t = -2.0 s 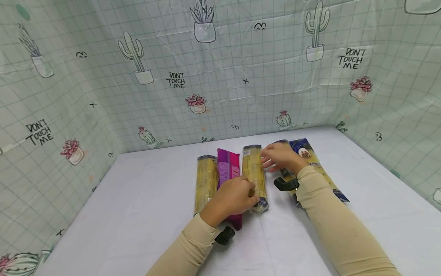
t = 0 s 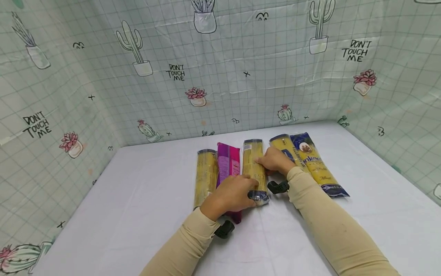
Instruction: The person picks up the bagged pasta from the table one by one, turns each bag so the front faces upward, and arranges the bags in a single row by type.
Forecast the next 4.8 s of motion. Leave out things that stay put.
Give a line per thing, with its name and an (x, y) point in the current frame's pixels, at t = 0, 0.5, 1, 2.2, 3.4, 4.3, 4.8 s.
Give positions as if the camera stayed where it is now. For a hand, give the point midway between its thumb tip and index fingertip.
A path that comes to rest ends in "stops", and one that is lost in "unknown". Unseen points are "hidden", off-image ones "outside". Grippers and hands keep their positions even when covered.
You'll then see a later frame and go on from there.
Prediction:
yellow spaghetti bag with dark blue ends: (254, 171) (255, 170) (256, 169) (259, 158) (258, 149) (256, 141) (254, 137)
left hand: (259, 195) (260, 192) (262, 191) (262, 179) (260, 170) (255, 158) (248, 150)
right hand: (260, 162) (262, 161) (263, 158) (266, 145) (268, 135) (267, 126) (264, 123)

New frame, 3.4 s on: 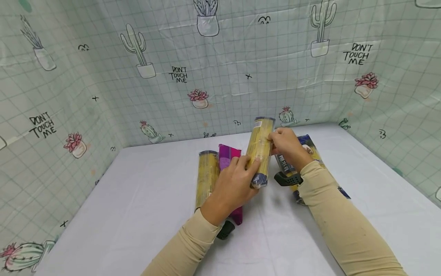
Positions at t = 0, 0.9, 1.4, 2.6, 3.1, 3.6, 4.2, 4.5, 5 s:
yellow spaghetti bag with dark blue ends: (260, 151) (257, 143) (256, 139) (260, 135) (259, 135) (260, 135) (266, 138) (269, 139) (270, 138)
left hand: (261, 171) (257, 160) (250, 152) (250, 152) (247, 152) (242, 150) (247, 155) (249, 158) (255, 163)
right hand: (269, 137) (269, 128) (266, 125) (281, 117) (279, 117) (281, 114) (286, 114) stops

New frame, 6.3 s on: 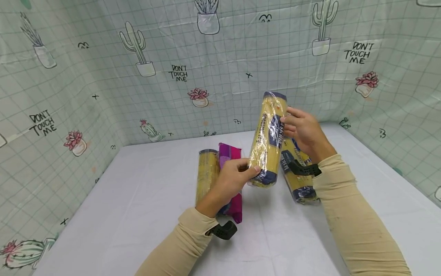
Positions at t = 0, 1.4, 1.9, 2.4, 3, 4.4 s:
yellow spaghetti bag with dark blue ends: (269, 139) (266, 139) (270, 140) (273, 140) (279, 141) (278, 159)
left hand: (263, 166) (262, 165) (266, 166) (271, 163) (277, 161) (281, 177)
right hand: (285, 113) (279, 124) (281, 125) (286, 121) (288, 122) (282, 140)

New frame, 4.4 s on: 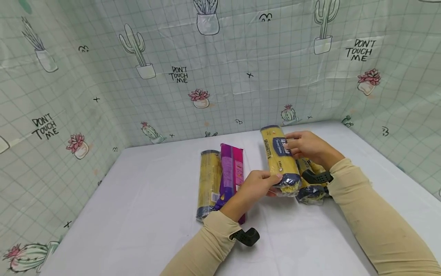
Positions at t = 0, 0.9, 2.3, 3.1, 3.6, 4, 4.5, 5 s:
yellow spaghetti bag with dark blue ends: (280, 159) (280, 165) (278, 171) stops
left hand: (283, 178) (282, 184) (281, 194) (267, 178) (255, 169) (240, 169) (228, 177) (230, 186)
right hand: (284, 140) (283, 144) (284, 145) (281, 145) (271, 149) (269, 148) stops

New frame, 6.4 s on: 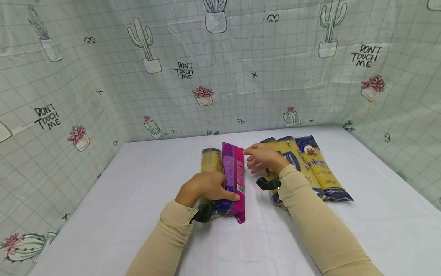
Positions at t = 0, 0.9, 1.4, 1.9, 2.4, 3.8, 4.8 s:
purple and pink pasta bag: (234, 181) (234, 181) (235, 180) (238, 178) (241, 176) (244, 164) (248, 159)
left hand: (232, 196) (235, 196) (236, 193) (240, 189) (247, 189) (243, 172) (249, 169)
right hand: (246, 153) (240, 157) (237, 159) (239, 156) (244, 156) (252, 143) (253, 136)

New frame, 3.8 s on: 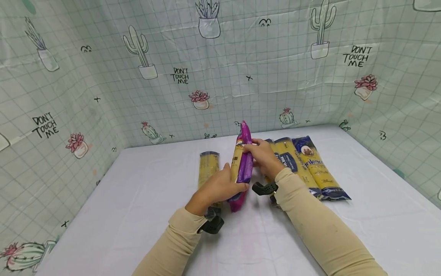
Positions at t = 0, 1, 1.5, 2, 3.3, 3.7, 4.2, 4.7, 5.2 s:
purple and pink pasta bag: (241, 166) (245, 161) (249, 158) (247, 156) (247, 154) stops
left hand: (240, 174) (246, 171) (242, 164) (243, 176) (242, 173) (242, 171) (241, 169) (243, 169) (244, 166)
right hand: (248, 144) (250, 138) (253, 136) (251, 134) (251, 136) (254, 134) (256, 134) (253, 134) (250, 135)

